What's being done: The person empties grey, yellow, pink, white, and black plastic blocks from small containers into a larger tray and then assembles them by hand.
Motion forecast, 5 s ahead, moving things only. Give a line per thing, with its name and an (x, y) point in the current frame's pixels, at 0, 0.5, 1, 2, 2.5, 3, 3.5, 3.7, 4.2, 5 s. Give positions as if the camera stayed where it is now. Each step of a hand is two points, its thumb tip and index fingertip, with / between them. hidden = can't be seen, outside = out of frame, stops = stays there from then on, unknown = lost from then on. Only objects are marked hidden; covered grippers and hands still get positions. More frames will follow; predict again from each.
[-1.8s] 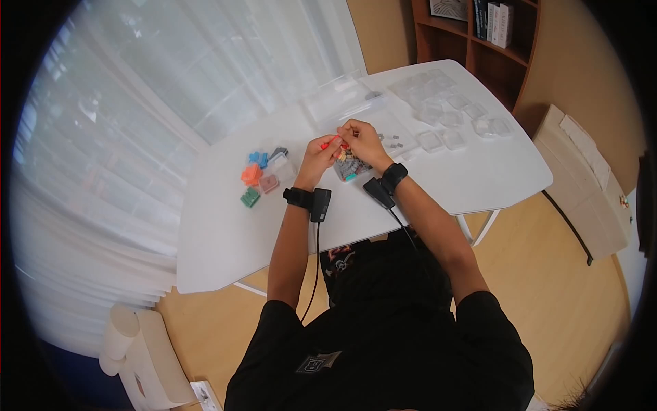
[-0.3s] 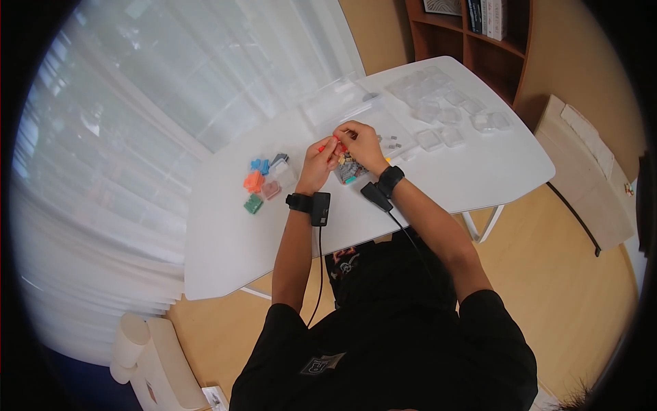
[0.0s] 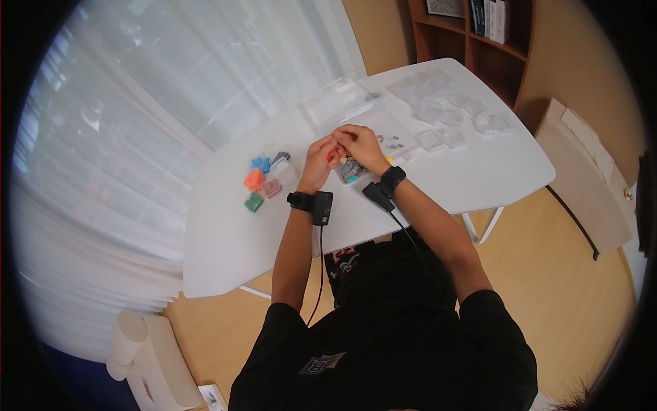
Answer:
pink-red plastic blocks: (332, 152) (337, 146) (327, 149) (332, 134) (334, 142) (322, 145) (330, 140) (326, 143) (328, 142) (333, 141)

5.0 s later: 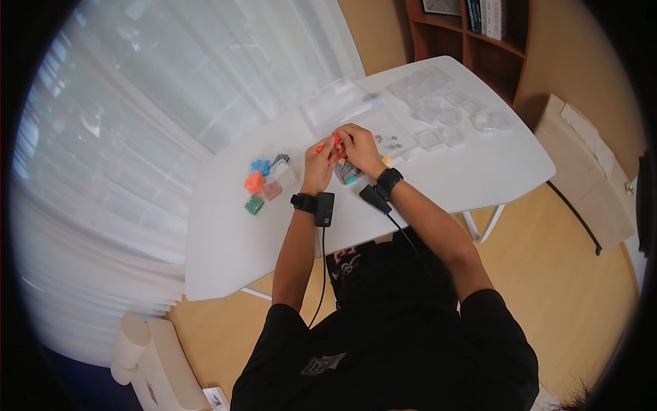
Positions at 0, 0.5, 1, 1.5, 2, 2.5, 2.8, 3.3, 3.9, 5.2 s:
left hand: (331, 137)/(340, 143) (332, 138)/(340, 145) (331, 136)/(341, 135) (322, 135)/(328, 133) (334, 137)/(342, 144) (336, 140)/(342, 147) (338, 138)/(341, 146) (335, 139)/(341, 146) (326, 134)/(337, 146) (336, 140)/(341, 141)

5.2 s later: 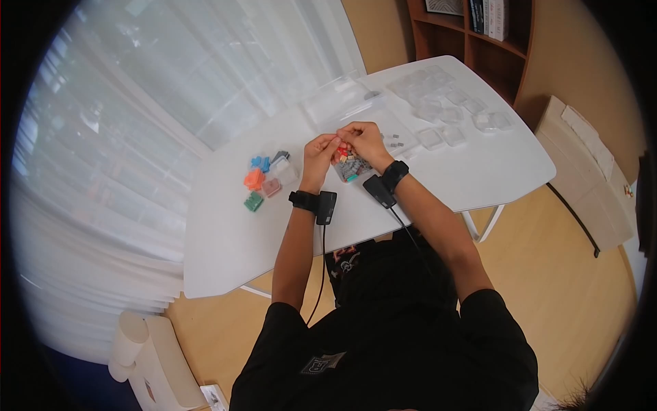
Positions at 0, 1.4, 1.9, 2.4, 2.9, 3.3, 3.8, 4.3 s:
right hand: (339, 132)/(338, 136) (347, 126)/(342, 123) (339, 132)/(340, 138) (340, 129)/(340, 137) (339, 132)/(340, 140) (339, 131)/(339, 138) (343, 128)/(342, 136) (349, 123)/(347, 124)

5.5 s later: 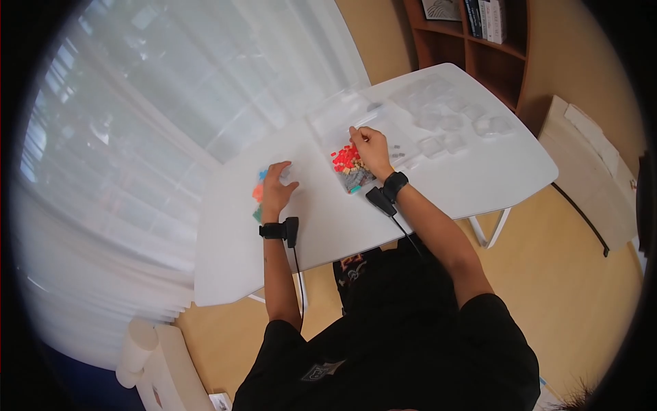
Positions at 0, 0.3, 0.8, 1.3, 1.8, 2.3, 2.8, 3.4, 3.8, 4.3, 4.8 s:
small clear plastic container: (287, 177) (324, 156) (326, 152) (327, 153) (333, 150) (326, 154) (327, 152) (308, 160) (293, 186) stops
white plastic blocks: hidden (328, 159) (327, 151) (330, 154) (337, 154) (326, 157) (340, 158) (352, 148) (350, 157) (335, 151) (331, 154)
left hand: (298, 185)/(291, 164) (331, 166)/(322, 138) (328, 154)/(327, 143) (329, 154)/(331, 144) (336, 159)/(330, 141) (337, 160)/(321, 138) (338, 160)/(319, 136) (318, 159)/(303, 147) (341, 158)/(338, 143) (334, 155)/(335, 150) (324, 153)/(332, 153)
right hand: (350, 131)/(353, 142) (335, 147)/(336, 144) (335, 147)/(332, 145) (333, 146)/(333, 147) (343, 131)/(344, 134) (338, 148)/(333, 142) (342, 142)/(332, 145) (347, 141)/(343, 139) (345, 142)/(340, 141) (335, 144)/(334, 150) (332, 152)/(336, 159)

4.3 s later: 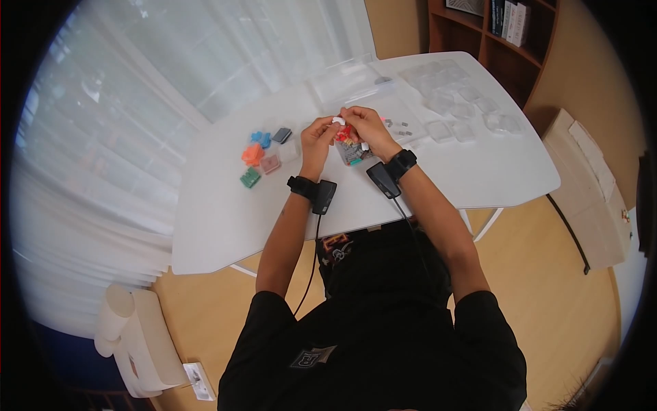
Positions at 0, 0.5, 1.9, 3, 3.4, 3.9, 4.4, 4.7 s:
right hand: (341, 112)/(338, 119) (336, 120)/(339, 129) (338, 121)/(343, 132) (337, 123)/(336, 120) (336, 129)/(333, 118) (336, 129)/(335, 124) (336, 126)/(335, 122) (343, 118)/(344, 112)

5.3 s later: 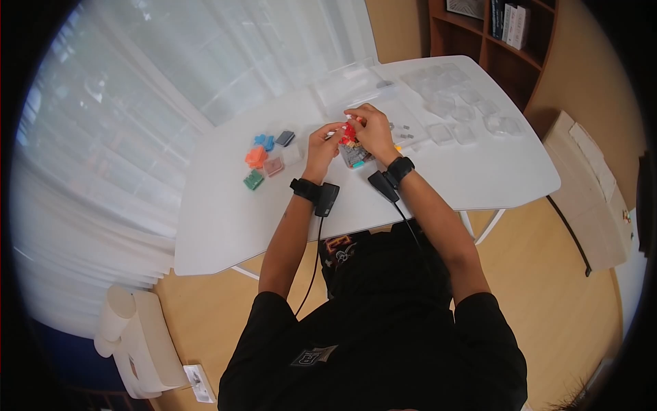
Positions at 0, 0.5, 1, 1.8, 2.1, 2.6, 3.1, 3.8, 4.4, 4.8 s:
white plastic blocks: (349, 118) (347, 117) (338, 122) (338, 126) (336, 126) (327, 131) (337, 127) stops
left hand: (342, 128)/(348, 126) (341, 127)/(346, 123) (336, 125)/(342, 126) (332, 123)/(340, 127) (331, 124)/(339, 127) (325, 126)/(336, 119) (331, 123)/(343, 120) (331, 128)/(340, 133) stops
right hand: (353, 121)/(347, 113) (351, 120)/(345, 113) (344, 125)/(338, 118) (341, 130)/(336, 121) (340, 130)/(337, 121) (355, 120)/(349, 109) (343, 132)/(340, 124) (340, 135)/(340, 128) (340, 132)/(337, 122) (339, 134)/(339, 129)

